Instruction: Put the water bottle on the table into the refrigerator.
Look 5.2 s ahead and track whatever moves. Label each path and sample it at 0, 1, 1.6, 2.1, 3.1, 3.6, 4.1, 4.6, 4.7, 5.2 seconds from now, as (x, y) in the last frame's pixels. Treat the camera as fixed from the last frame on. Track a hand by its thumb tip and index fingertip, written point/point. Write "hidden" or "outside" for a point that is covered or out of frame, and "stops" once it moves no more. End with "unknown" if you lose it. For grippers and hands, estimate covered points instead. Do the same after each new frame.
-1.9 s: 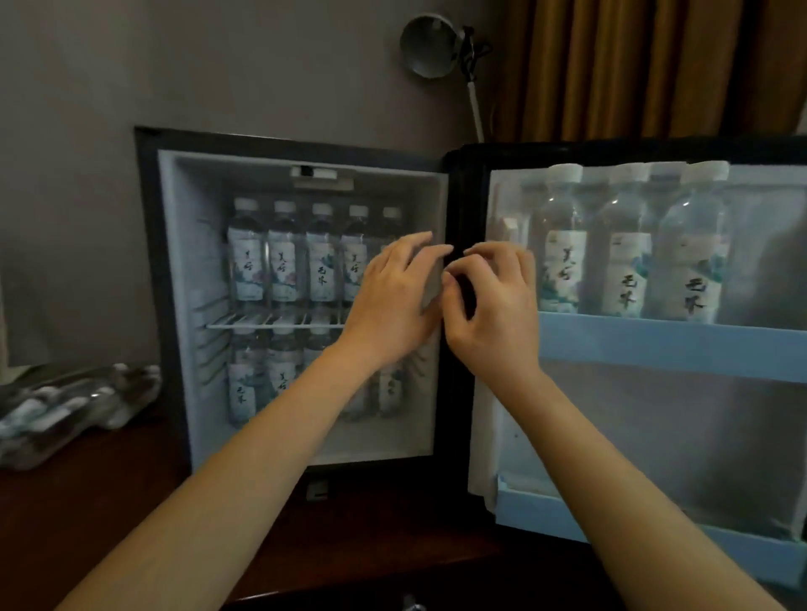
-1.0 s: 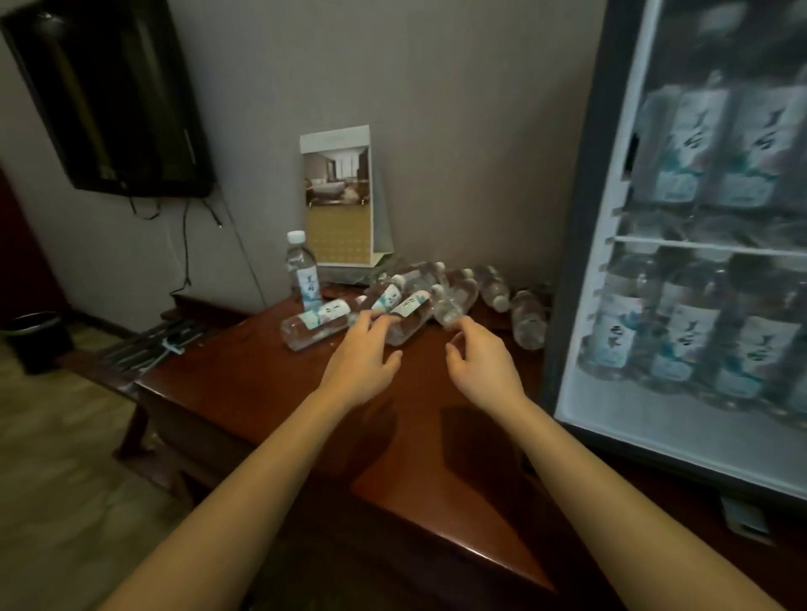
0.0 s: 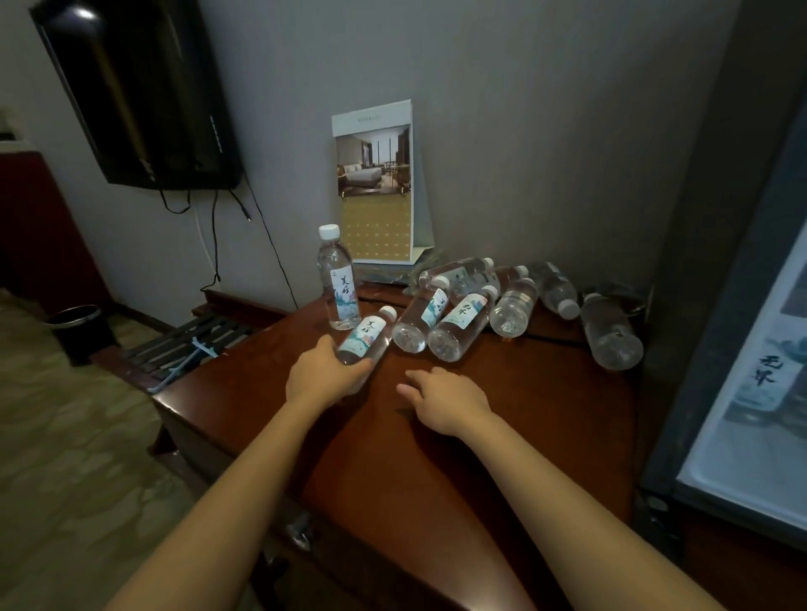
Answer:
clear water bottle with white cap: (363, 340) (721, 382) hidden hidden hidden hidden hidden hidden hidden hidden
left hand: (369, 360)/(337, 354) (750, 462)/(701, 334) unknown
right hand: (397, 382)/(407, 367) (675, 354)/(703, 239) unknown

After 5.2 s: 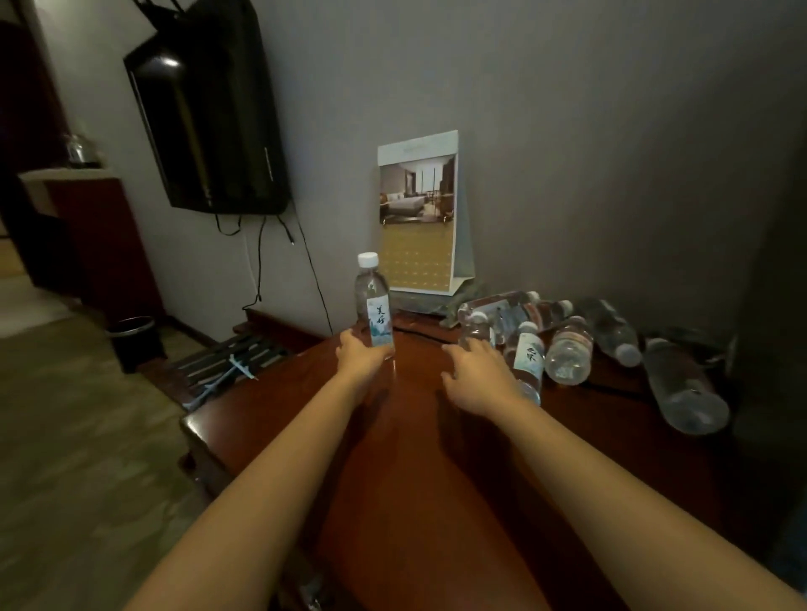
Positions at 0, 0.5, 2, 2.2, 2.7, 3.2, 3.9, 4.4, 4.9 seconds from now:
left hand: (392, 348)/(351, 330) (401, 329)/(368, 320) unknown
right hand: (443, 369)/(446, 341) (450, 386)/(453, 358) unknown

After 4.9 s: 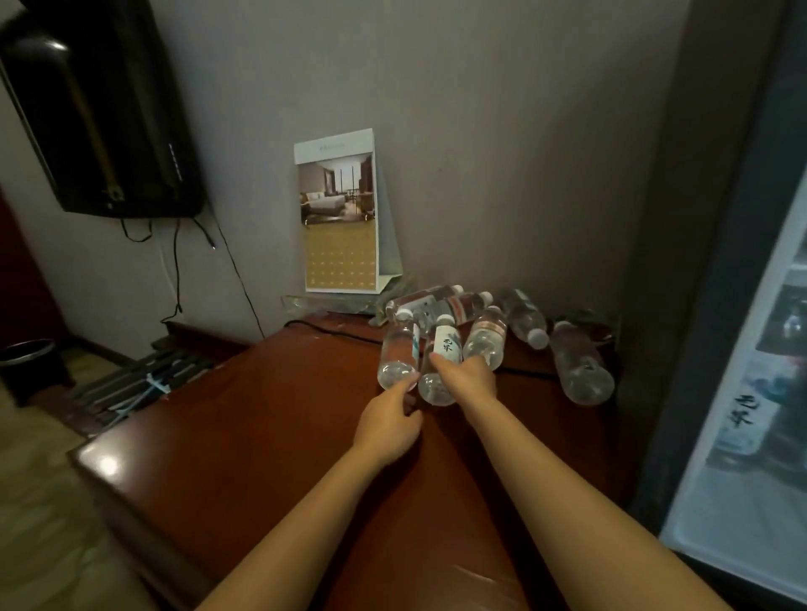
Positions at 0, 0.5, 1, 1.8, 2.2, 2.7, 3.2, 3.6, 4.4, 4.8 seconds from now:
clear water bottle with white cap: (441, 360) (447, 393) (472, 451) (653, 589) outside hidden hidden hidden hidden hidden
left hand: (418, 411)/(418, 368) (408, 423)/(441, 414) (472, 423)/(464, 454) outside/(614, 524) outside unknown
right hand: (431, 355)/(450, 369) (434, 392)/(459, 395) (455, 457)/(488, 438) outside/(642, 582) unknown

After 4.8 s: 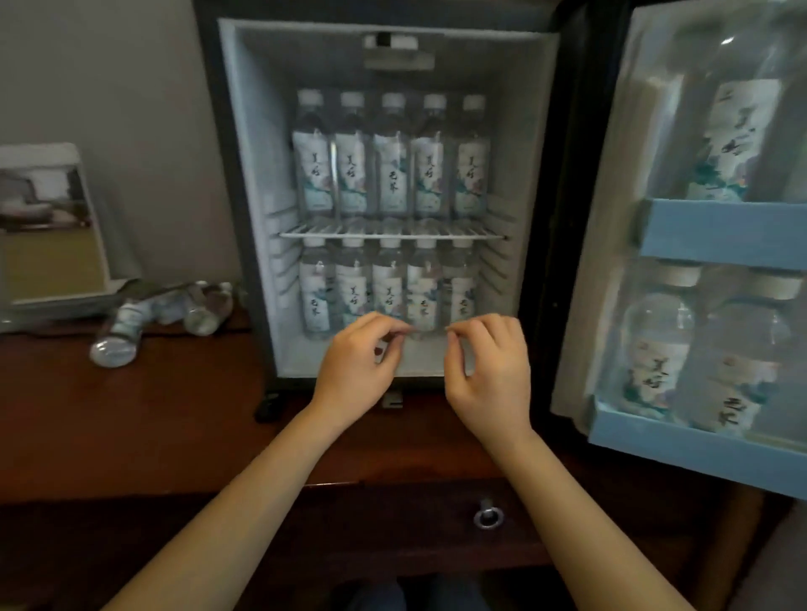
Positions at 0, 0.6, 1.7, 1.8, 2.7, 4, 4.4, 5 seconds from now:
clear water bottle with white cap: (121, 333) (121, 333) (115, 355) (107, 355) (484, 267) outside outside outside
left hand: (399, 337)/(411, 330) (119, 352)/(108, 342) (126, 386)/(104, 368) (135, 388)/(106, 362) (494, 348)/(473, 258) (761, 347)/outside (694, 355)/(733, 327) (467, 351)/(486, 335)
right hand: (455, 331)/(452, 336) (163, 343)/(158, 340) (114, 363)/(142, 327) (106, 360)/(128, 326) (472, 299)/(487, 248) (771, 414)/outside (792, 414)/outside (510, 353)/(500, 345)

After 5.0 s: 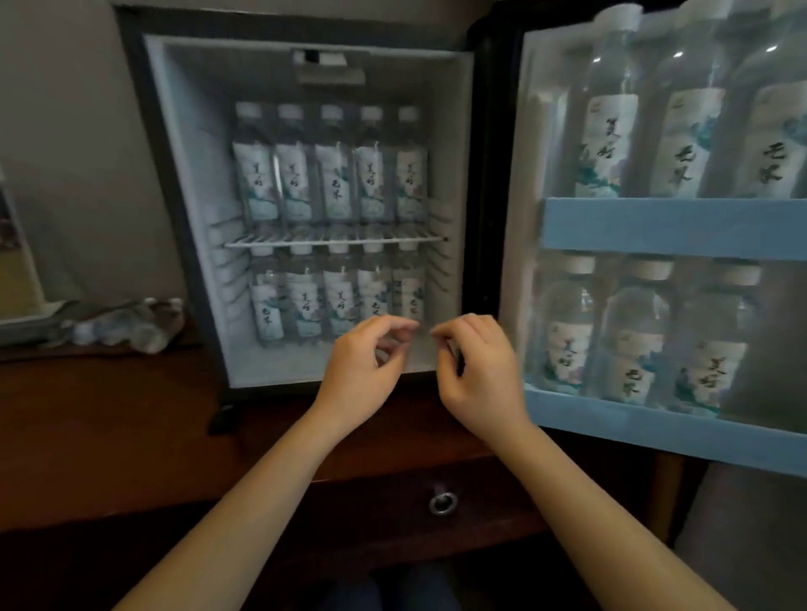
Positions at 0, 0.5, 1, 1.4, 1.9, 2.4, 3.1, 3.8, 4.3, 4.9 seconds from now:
clear water bottle with white cap: (158, 328) (158, 328) (157, 322) (168, 323) (92, 346) (136, 352) (467, 349) outside outside (787, 359)
left hand: (407, 344)/(423, 328) (130, 372)/(140, 358) (110, 356)/(111, 348) (111, 360)/(111, 354) (64, 324)/(91, 333) (132, 326)/(115, 328) (477, 336)/(466, 316) outside outside (766, 325)/(770, 278)
right hand: (444, 342)/(435, 336) (161, 361)/(148, 359) (129, 332)/(166, 319) (140, 323)/(178, 325) (110, 345)/(76, 362) (110, 386)/(138, 343) (446, 407)/(463, 344) (787, 402)/outside (761, 399)/outside (738, 402)/(794, 336)

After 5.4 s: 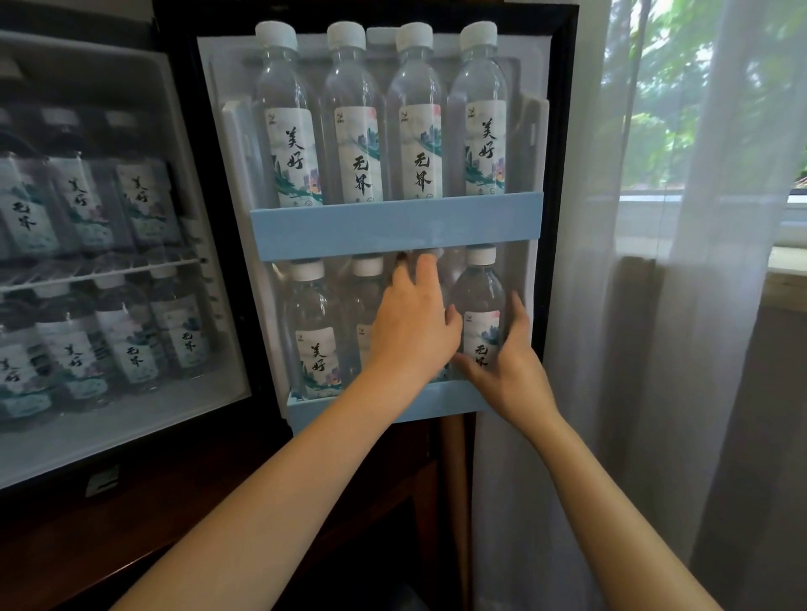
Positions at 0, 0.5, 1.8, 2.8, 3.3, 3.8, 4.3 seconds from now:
left hand: (452, 302)/(437, 257) (467, 286)/(448, 268) (239, 346)/(252, 345) outside outside outside outside
right hand: (449, 355)/(513, 287) (453, 350)/(513, 291) (299, 356)/(287, 360) outside outside outside outside

